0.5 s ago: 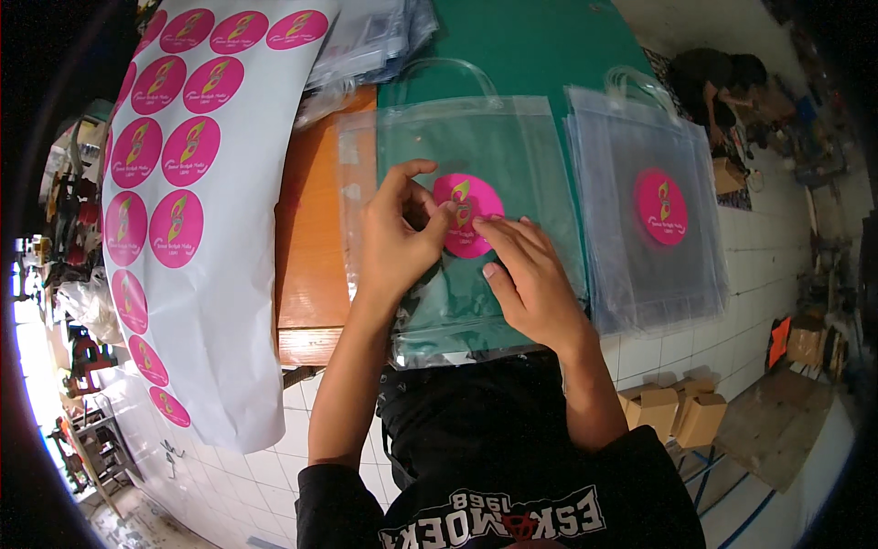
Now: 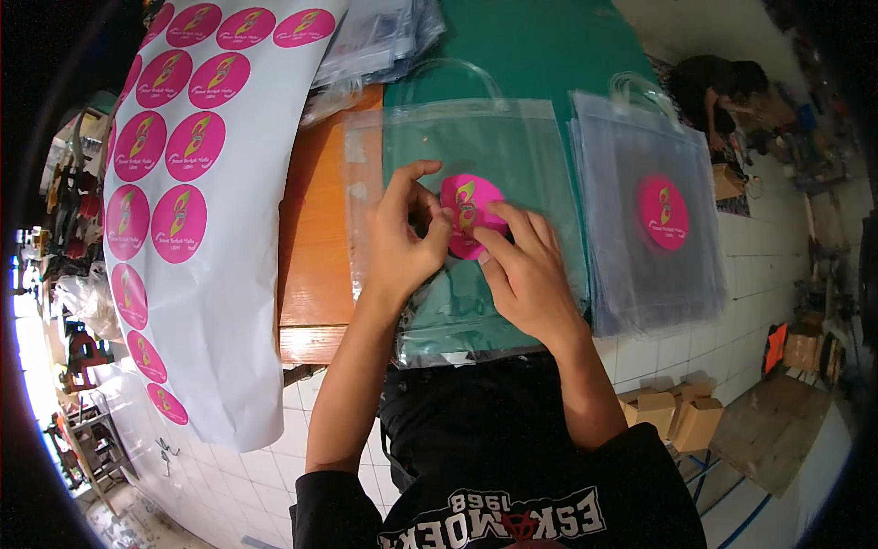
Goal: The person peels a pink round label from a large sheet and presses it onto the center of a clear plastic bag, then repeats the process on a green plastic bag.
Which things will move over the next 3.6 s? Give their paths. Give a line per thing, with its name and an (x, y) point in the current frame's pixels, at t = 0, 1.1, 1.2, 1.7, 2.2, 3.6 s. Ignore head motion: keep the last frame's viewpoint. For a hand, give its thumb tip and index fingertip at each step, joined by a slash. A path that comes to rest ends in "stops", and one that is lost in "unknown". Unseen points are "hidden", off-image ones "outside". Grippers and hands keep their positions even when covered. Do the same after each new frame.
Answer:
right hand: (483, 256)/(477, 228) (475, 217)/(468, 175) (472, 210)/(464, 169) (473, 215)/(468, 172) (483, 254)/(477, 216) (495, 217)/(492, 170)

